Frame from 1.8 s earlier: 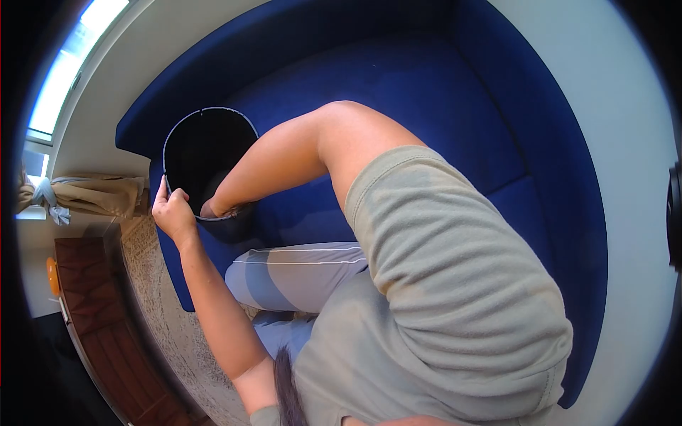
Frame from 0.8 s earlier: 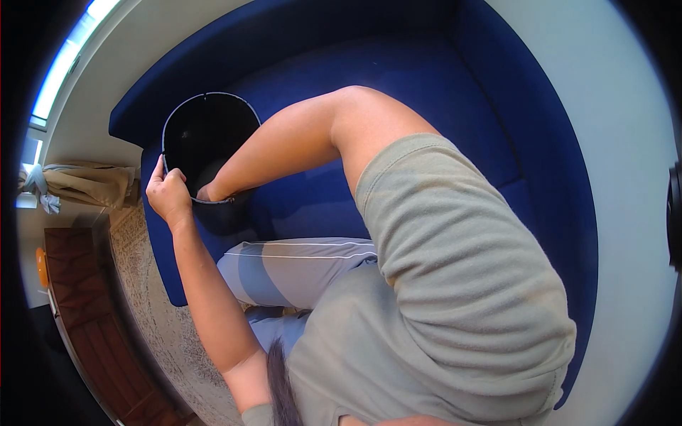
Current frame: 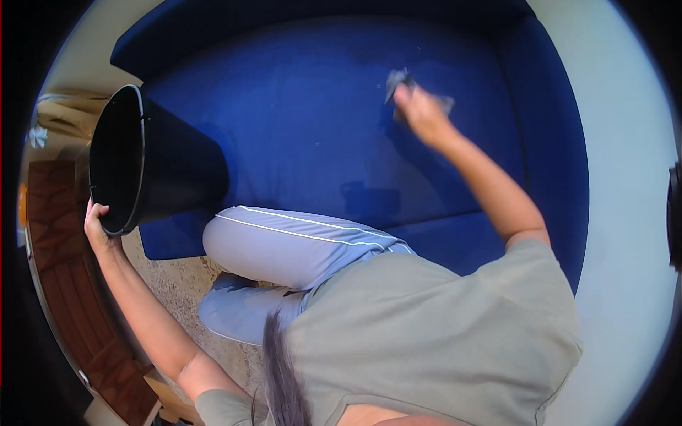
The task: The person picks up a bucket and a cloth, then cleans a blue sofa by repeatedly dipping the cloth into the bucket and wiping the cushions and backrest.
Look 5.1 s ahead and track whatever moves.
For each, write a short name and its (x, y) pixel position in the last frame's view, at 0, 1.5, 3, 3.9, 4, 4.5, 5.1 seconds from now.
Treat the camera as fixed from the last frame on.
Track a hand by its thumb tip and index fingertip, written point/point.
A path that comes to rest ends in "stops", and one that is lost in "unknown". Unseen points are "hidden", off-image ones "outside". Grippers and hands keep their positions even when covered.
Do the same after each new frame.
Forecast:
black plastic bucket: (156, 162) (128, 224) (124, 235) (121, 234) (122, 234) (120, 233) (133, 185)
gray cleaning cloth: (411, 94) (205, 95) (361, 148) (308, 105) (302, 67) (410, 156) (411, 97)
left hand: (104, 209)/(102, 185) (99, 272)/(95, 257) (97, 279)/(97, 275) (95, 276)/(97, 274) (96, 276)/(97, 274) (95, 279)/(97, 278) (96, 227)/(89, 206)
right hand: (396, 93)/(396, 89) (198, 107)/(200, 83) (346, 154)/(347, 123) (294, 101)/(291, 77) (291, 59)/(293, 40) (400, 164)/(405, 137) (396, 105)/(403, 85)

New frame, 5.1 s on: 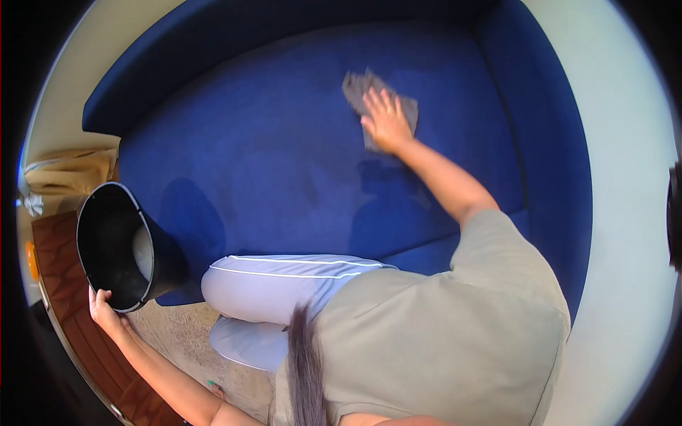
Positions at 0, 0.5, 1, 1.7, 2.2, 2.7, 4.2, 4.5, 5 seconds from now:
black plastic bucket: (128, 249) (220, 196) (291, 330) (339, 271) (359, 220) (354, 196) (223, 224) (217, 219) (163, 224)
gray cleaning cloth: (377, 108) (362, 167) hidden hidden hidden hidden (483, 79) (380, 208) (447, 162)
left hand: (105, 294)/(95, 276) (149, 245)/(143, 195) (232, 293)/(228, 246) (300, 218)/(303, 188) (290, 201)/(285, 149) (275, 171)/(277, 133) (156, 278)/(148, 233) (157, 279)/(147, 237) (120, 280)/(116, 259)
right hand: (363, 120)/(367, 96) (408, 181)/(367, 160) (260, 254)/(252, 252) (302, 239)/(289, 248) (304, 216)/(294, 215) (302, 218)/(300, 213) (452, 73)/(459, 61) (375, 228)/(367, 207) (429, 181)/(433, 156)

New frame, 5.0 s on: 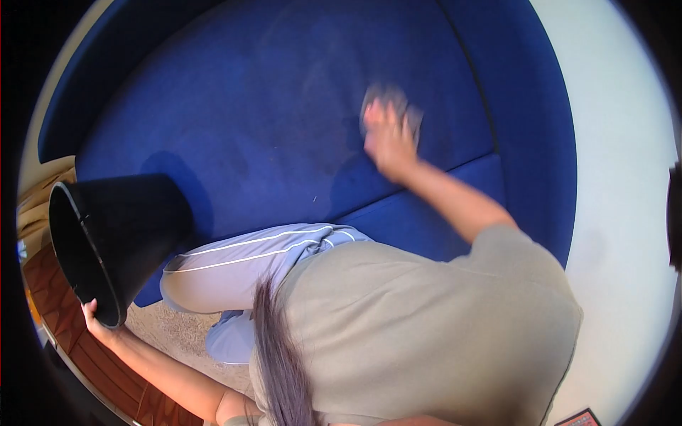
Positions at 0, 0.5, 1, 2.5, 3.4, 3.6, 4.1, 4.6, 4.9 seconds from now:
black plastic bucket: (116, 239) (114, 238) (115, 246) (126, 294) (125, 290) (129, 297) (131, 307) (146, 324) (178, 318)
gray cleaning cloth: (390, 117) (437, 57) (469, 72) (191, 83) (198, 195) (174, 135) (135, 225) (140, 232) (166, 246)
left hand: (92, 303)/(86, 284) (92, 303)/(89, 290) (95, 309)/(92, 297) (121, 341)/(119, 335) (126, 338)/(121, 330) (131, 344)/(125, 335) (125, 342)/(126, 339) (149, 358)/(143, 352) (185, 343)/(178, 344)
right hand: (370, 141)/(371, 112) (413, 58)/(425, 42) (433, 58)/(450, 50) (176, 109)/(171, 91) (200, 207)/(181, 198) (167, 156)/(159, 134) (137, 240)/(126, 229) (139, 249)/(128, 238) (174, 258)/(159, 256)

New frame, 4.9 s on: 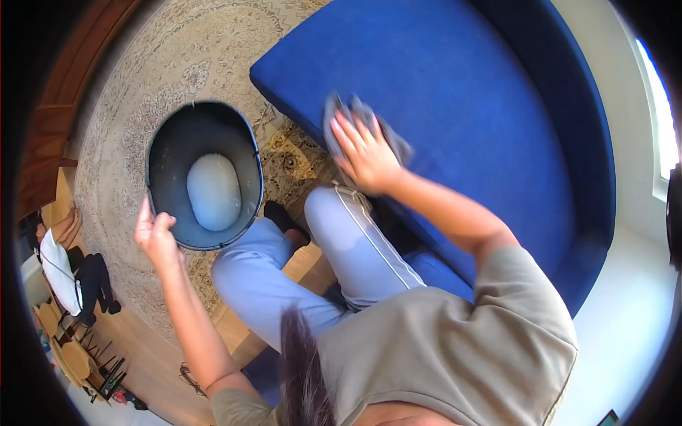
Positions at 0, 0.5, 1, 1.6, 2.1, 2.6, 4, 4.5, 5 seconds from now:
black plastic bucket: (205, 176) (241, 177) (259, 180) (283, 205) (337, 158) (396, 83) (379, 44) (443, 85) (493, 309)
gray cleaning cloth: (362, 138) (279, 66) (491, 241) (485, 245) (452, 201) (417, 168) (497, 190) (497, 251) hidden
left hand: (165, 217)/(149, 192) (216, 208)/(205, 189) (233, 219)/(218, 196) (221, 245)/(216, 199) (250, 190)/(263, 116) (357, 40)/outside outside (413, 59)/(432, 34) (507, 274)/(544, 247)
right hand: (338, 155)/(334, 119) (250, 85)/(249, 57) (475, 229)/(493, 223) (479, 247)/(486, 239) (429, 204)/(450, 187) (404, 185)/(414, 163) (486, 179)/(500, 178) (519, 237)/(507, 232) (412, 235)/(429, 219)

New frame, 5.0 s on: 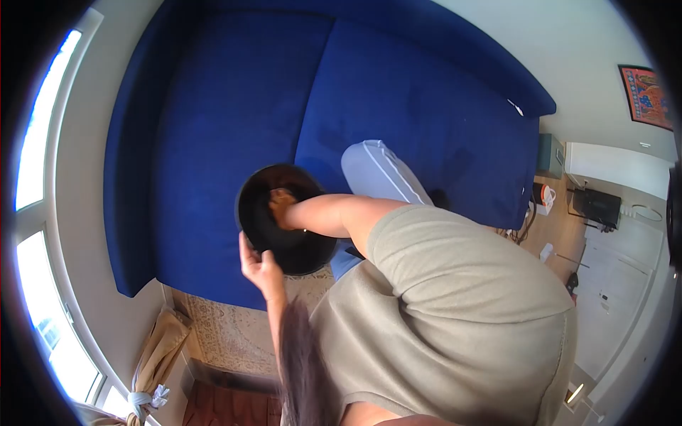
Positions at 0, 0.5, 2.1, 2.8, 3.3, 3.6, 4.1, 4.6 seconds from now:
black plastic bucket: (286, 219) (305, 135) (259, 7) (260, 19) (259, 30) (259, 32) (251, 28) (251, 25)
gray cleaning cloth: hidden hidden hidden outside outside outside (247, 9) (253, 8)
left hand: (266, 251)/(242, 230) (282, 167)/(258, 144) (243, 25)/(224, 24) (246, 31)/(227, 31) (247, 39)/(230, 43) (247, 44)/(230, 46) (238, 43)/(223, 45) (239, 40)/(224, 42)
right hand: (289, 226)/(277, 213) (306, 193)/(299, 183) (264, 48)/(265, 55) outside outside outside (248, 13)/(236, 12) (266, 13)/(255, 12)

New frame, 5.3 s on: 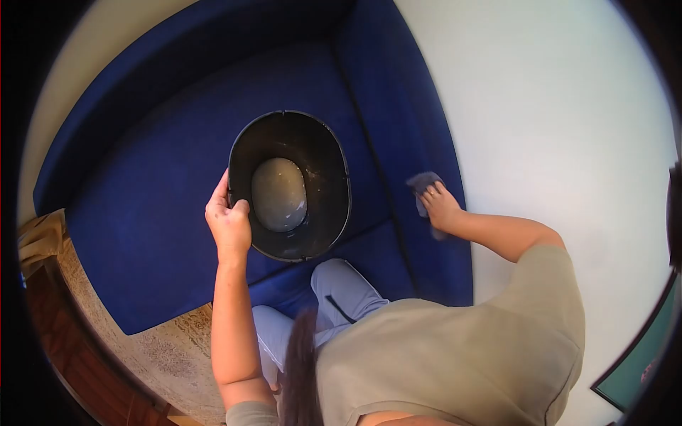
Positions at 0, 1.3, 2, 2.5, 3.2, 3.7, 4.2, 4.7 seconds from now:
black plastic bucket: (289, 186) (288, 190) (290, 192) (281, 197) (304, 197) (388, 301) (430, 329) (455, 317)
gray cleaning cloth: (428, 197) (413, 224) (441, 225) (400, 183) (288, 248) hidden hidden hidden
left hand: (243, 205)/(236, 167) (240, 209)/(231, 171) (241, 212)/(233, 172) (240, 209)/(229, 173) (258, 227)/(246, 181) (339, 306)/(358, 265) (408, 337)/(424, 308) (447, 326)/(461, 301)
right hand: (425, 202)/(417, 183) (416, 235)/(404, 216) (439, 226)/(434, 211) (402, 200)/(397, 176) (323, 246)/(308, 223) (316, 285)/(316, 278) (333, 293)/(330, 285) (395, 303)/(384, 301)

